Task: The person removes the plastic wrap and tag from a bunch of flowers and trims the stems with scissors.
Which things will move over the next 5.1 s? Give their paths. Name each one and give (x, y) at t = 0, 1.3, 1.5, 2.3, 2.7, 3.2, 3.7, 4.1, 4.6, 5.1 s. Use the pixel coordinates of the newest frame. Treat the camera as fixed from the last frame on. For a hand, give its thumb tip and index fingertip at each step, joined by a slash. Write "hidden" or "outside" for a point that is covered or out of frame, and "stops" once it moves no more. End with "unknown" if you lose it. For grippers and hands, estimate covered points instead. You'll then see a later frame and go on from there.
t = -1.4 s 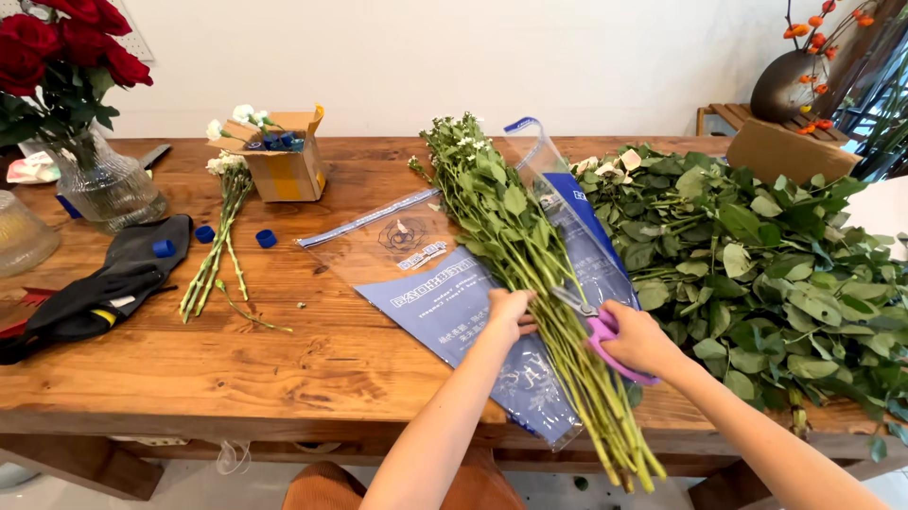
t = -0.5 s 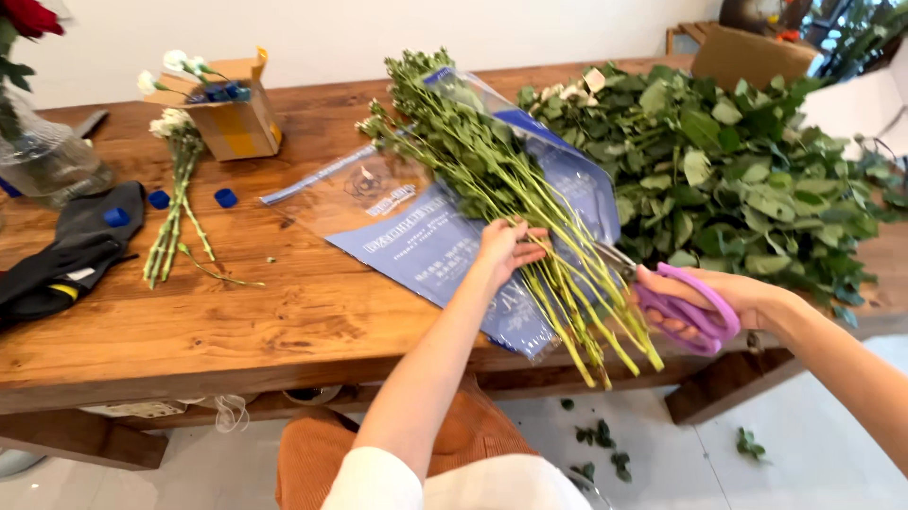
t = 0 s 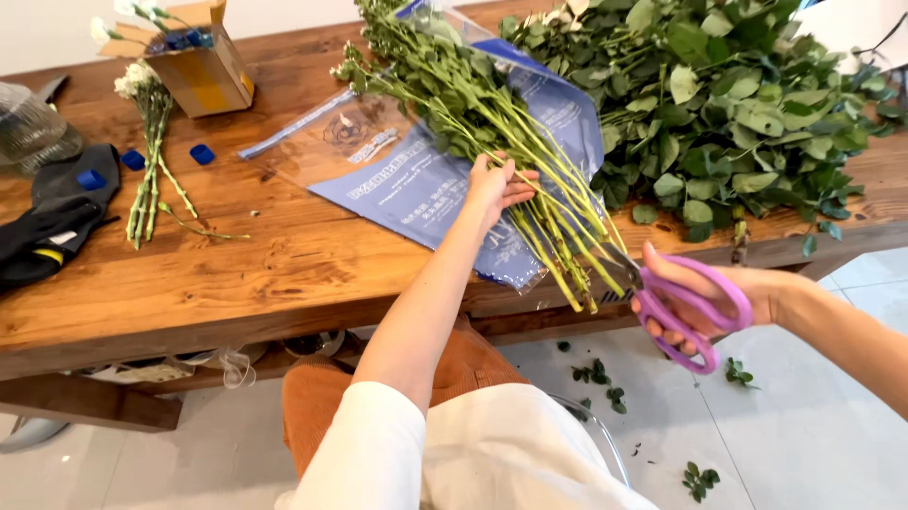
purple-handled scissors: (664, 295) (662, 285) (654, 279) (651, 252) (629, 218) (616, 224) (534, 185) (532, 168) (601, 134) (579, 155)
bunch of small white flowers: (490, 135) (506, 145) (503, 143) (491, 143) (491, 143) (491, 143) (472, 141) (470, 133) (502, 110) (498, 115)
thin white flower stem: hidden hidden hidden (445, 117) (429, 159) (324, 59) outside (172, 49) outside outside
left hand: (512, 163)/(507, 156) (544, 172)/(537, 196) (556, 179)/(537, 191) (460, 109)/(454, 122) (478, 210)/(467, 214) (334, 26)/(335, 28) outside (162, 29)/(183, 43) outside outside
right hand: (644, 249)/(644, 318) (651, 233)/(647, 311) (641, 231)/(649, 313) (635, 209)/(627, 261) (600, 236)/(619, 225) (590, 231)/(601, 223) (542, 206)/(530, 176) (527, 188)/(537, 170) (574, 138)/(597, 131) (555, 160)/(573, 156)

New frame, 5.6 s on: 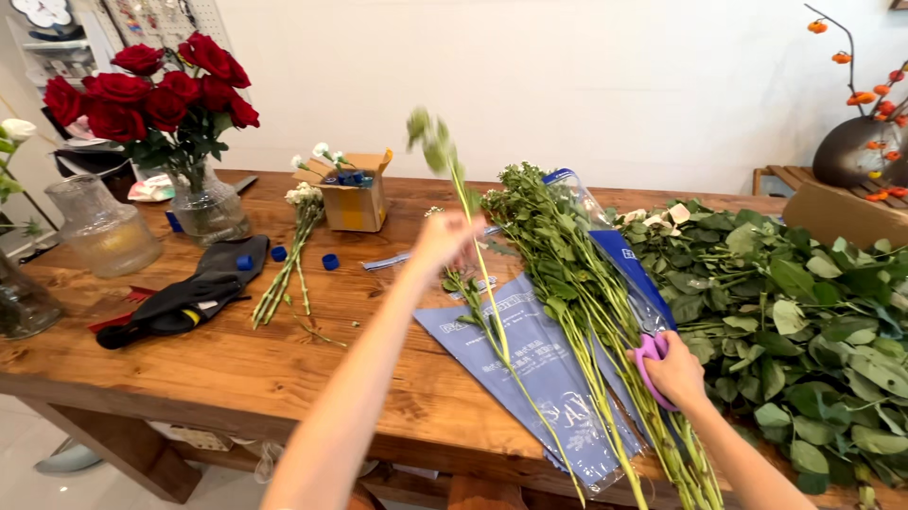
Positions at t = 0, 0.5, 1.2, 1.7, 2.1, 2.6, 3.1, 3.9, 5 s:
purple-handled scissors: (651, 351) (678, 356) (715, 415) (749, 426) (803, 486) outside (848, 509) (725, 341) (735, 398)
bunch of small white flowers: (585, 295) (598, 300) (603, 301) (605, 309) stops
thin white flower stem: (463, 213) (489, 318) stops
leafy white flower stem: hidden hidden hidden (627, 312) (619, 306) (618, 298) (618, 301) (675, 221) (693, 162)
left hand: (487, 222)/(479, 237) (544, 331)/(531, 342) (662, 341)/(654, 343) (634, 288)/(640, 290) (630, 301)/(635, 307) (617, 286)/(634, 295) (617, 296)/(626, 303) (702, 238)/(692, 240) (762, 176)/(722, 210)
right hand: (622, 357)/(647, 345) (644, 355)/(664, 348) (711, 438)/(702, 410) (717, 444)/(720, 423) (775, 506)/(778, 474) outside/(763, 481) outside (683, 351)/(709, 338) (710, 419)/(721, 398)

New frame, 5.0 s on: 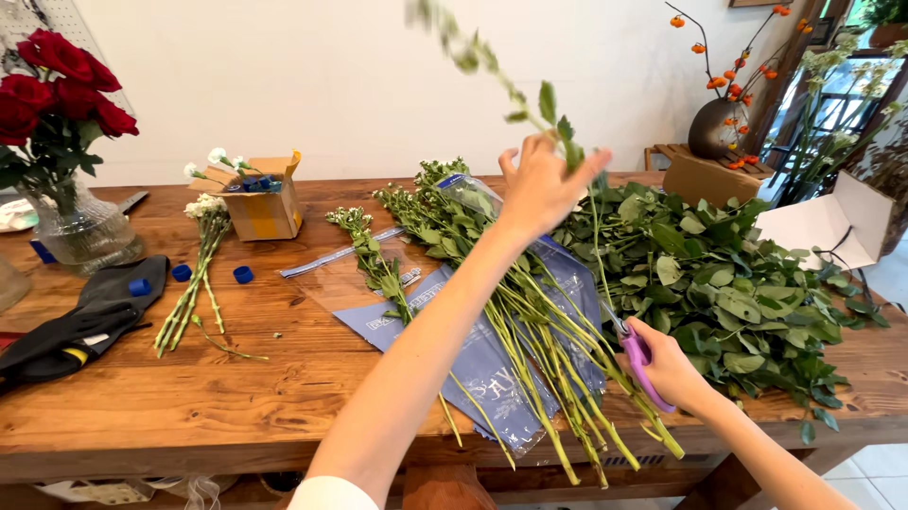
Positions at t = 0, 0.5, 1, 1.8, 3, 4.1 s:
purple-handled scissors: (633, 348) (634, 324) (581, 354) (575, 325) (632, 353) (638, 384)
leafy white flower stem: (560, 142) (456, 175) (461, 240) (420, 220) (378, 334) (378, 334)
left hand: (614, 150)/(594, 184) (469, 167)/(478, 172) (485, 241)/(500, 248) (432, 210)/(451, 218) (562, 311)/(553, 317) (562, 308)/(553, 305)
right hand: (615, 370)/(622, 350) (598, 330)/(614, 323) (571, 304)/(554, 359) (568, 279)/(546, 334) (600, 373)/(618, 357) (640, 382)/(642, 379)

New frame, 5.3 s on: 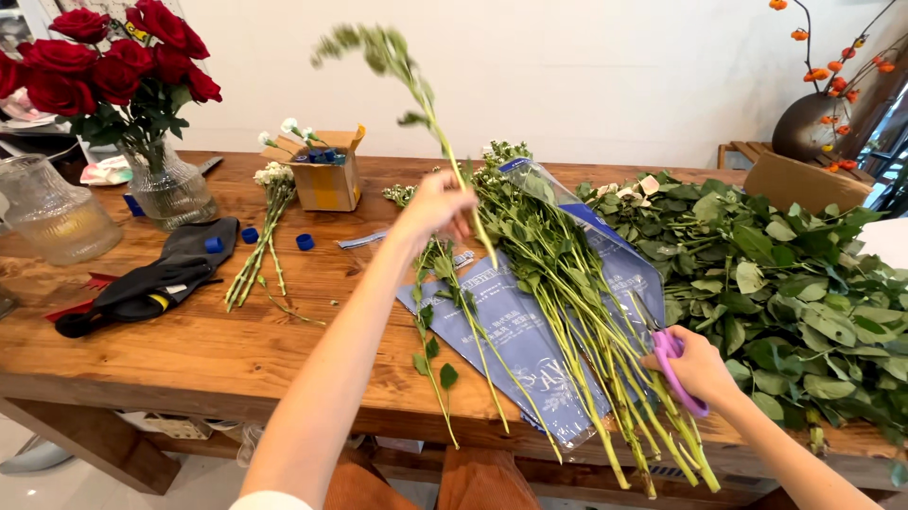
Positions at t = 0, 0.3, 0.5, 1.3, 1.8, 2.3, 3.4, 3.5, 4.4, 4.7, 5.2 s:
purple-handled scissors: (664, 348) (670, 355) (673, 354) (762, 429) (781, 432) (759, 428) (692, 359) (696, 358) (747, 395) (734, 400) (718, 373)
leafy white flower stem: (433, 127) (455, 231) (447, 265) (462, 271) (462, 271) (462, 271) (462, 271) (462, 271) (462, 271) (462, 271) hidden
leafy white flower sprig: hidden hidden hidden (573, 268) (589, 255) (580, 254) (428, 192) (433, 247) (447, 291) stops
leafy white flower stem: hidden hidden hidden hidden hidden hidden hidden hidden (588, 279) (574, 228) (535, 196)
left hand: (474, 197)/(472, 195) (475, 301)/(472, 294) (439, 326)/(435, 317) (595, 280)/(588, 282) (619, 271)/(610, 274) (615, 276)/(602, 280) (447, 244)/(445, 242) (456, 289)/(452, 288) (635, 320)/(623, 315) (645, 313)/(633, 309) (580, 262)/(564, 258)
right hand: (636, 369)/(649, 351) (635, 372)/(651, 357) (639, 370)/(658, 355) (741, 379)/(741, 456) (757, 372)/(756, 458) (717, 386)/(755, 446) (663, 359)/(676, 349) (664, 364)/(678, 354) (736, 401)/(744, 395) (721, 400)/(729, 384) (698, 386)/(705, 369)

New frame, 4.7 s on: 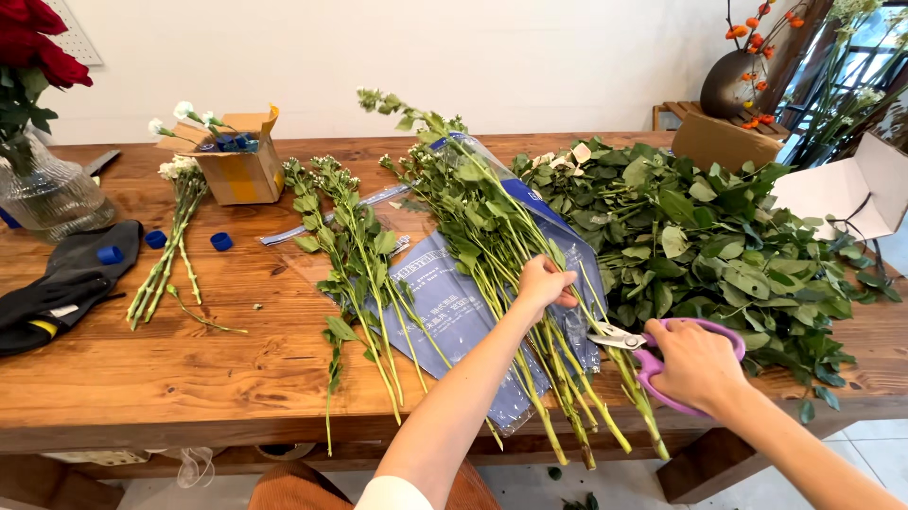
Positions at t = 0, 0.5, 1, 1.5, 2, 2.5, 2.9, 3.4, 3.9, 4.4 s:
purple-handled scissors: (654, 351) (640, 328) (591, 321) (651, 298) (697, 339) (690, 357) (656, 344) (676, 260) (681, 192) (681, 274)
leafy white flower stem: (497, 198) (457, 168) (356, 270) (360, 265) (360, 265) (360, 265) (360, 265) (360, 265) hidden hidden
leafy white flower sprig: hidden hidden hidden (548, 245) (551, 250) (547, 253) (506, 186) outside (373, 273) (375, 262)
bare green stem piece: hidden hidden hidden (669, 366) (666, 344) (660, 350) (619, 326) (660, 262) (675, 212) (668, 213)
left hand: (572, 277)/(560, 275) (507, 233)/(492, 230) (389, 339)/(368, 342) (574, 256)/(573, 270) (594, 280)/(593, 286) (589, 282)/(591, 288) (543, 183)/(542, 190) outside (394, 330)/(392, 331) (373, 282)/(333, 268)
right hand: (642, 353)/(650, 336) (622, 342)/(629, 324) (581, 334)/(586, 317) (616, 310)/(625, 301) (668, 355)/(699, 333) (694, 355)/(705, 363) (661, 362)/(652, 338) (644, 265)/(658, 255) (654, 196)/(691, 191) (650, 264)/(676, 274)

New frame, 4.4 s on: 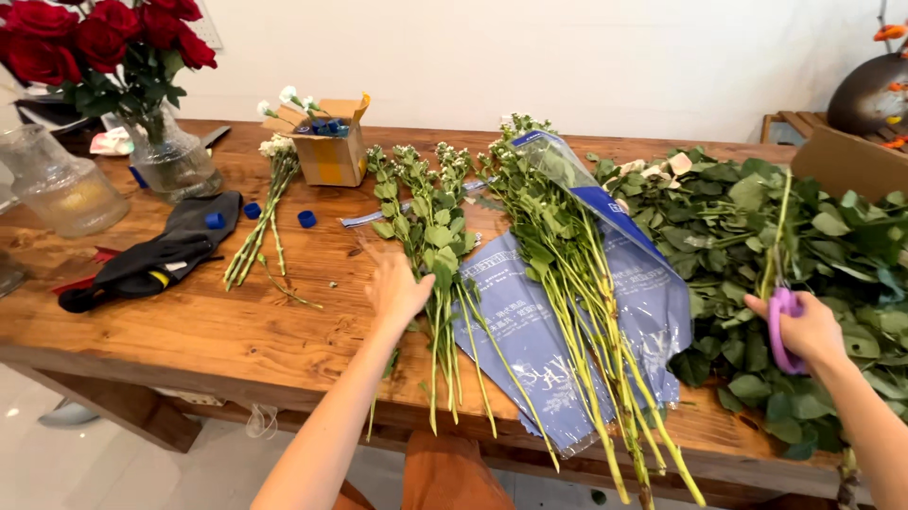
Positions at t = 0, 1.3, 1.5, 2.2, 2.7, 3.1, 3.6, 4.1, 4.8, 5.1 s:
purple-handled scissors: (783, 312) (657, 337) (721, 309) (679, 325) (659, 337) (659, 339) (715, 355) (720, 377) (809, 434) (789, 423)
bunch of small white flowers: (567, 262) (587, 254) (614, 253) (605, 240) (600, 256) (595, 254) (593, 278) stops
bare green stem piece: (777, 241) (749, 233) stops
thick branching flower stalk: hidden (563, 297) (540, 267) (483, 138) (512, 84) (555, 4) (614, 251) (622, 299) (650, 287) (646, 291)
left hand: (437, 275)/(400, 256) (580, 301)/(567, 295) (560, 267)/(555, 271) (505, 120)/(504, 110) (529, 73)/(528, 50) outside (650, 285)/(618, 265) (630, 309)/(616, 317) (684, 305)/(665, 303) (684, 324)/(665, 320)
right hand: (744, 295)/(776, 310) (645, 340)/(651, 335) (702, 315)/(713, 309) (644, 340)/(653, 322) (632, 347)/(641, 337) (622, 339)/(654, 344) (675, 344)/(677, 350) (675, 388)/(689, 369) (781, 452)/(789, 423) (778, 423)/(784, 405)

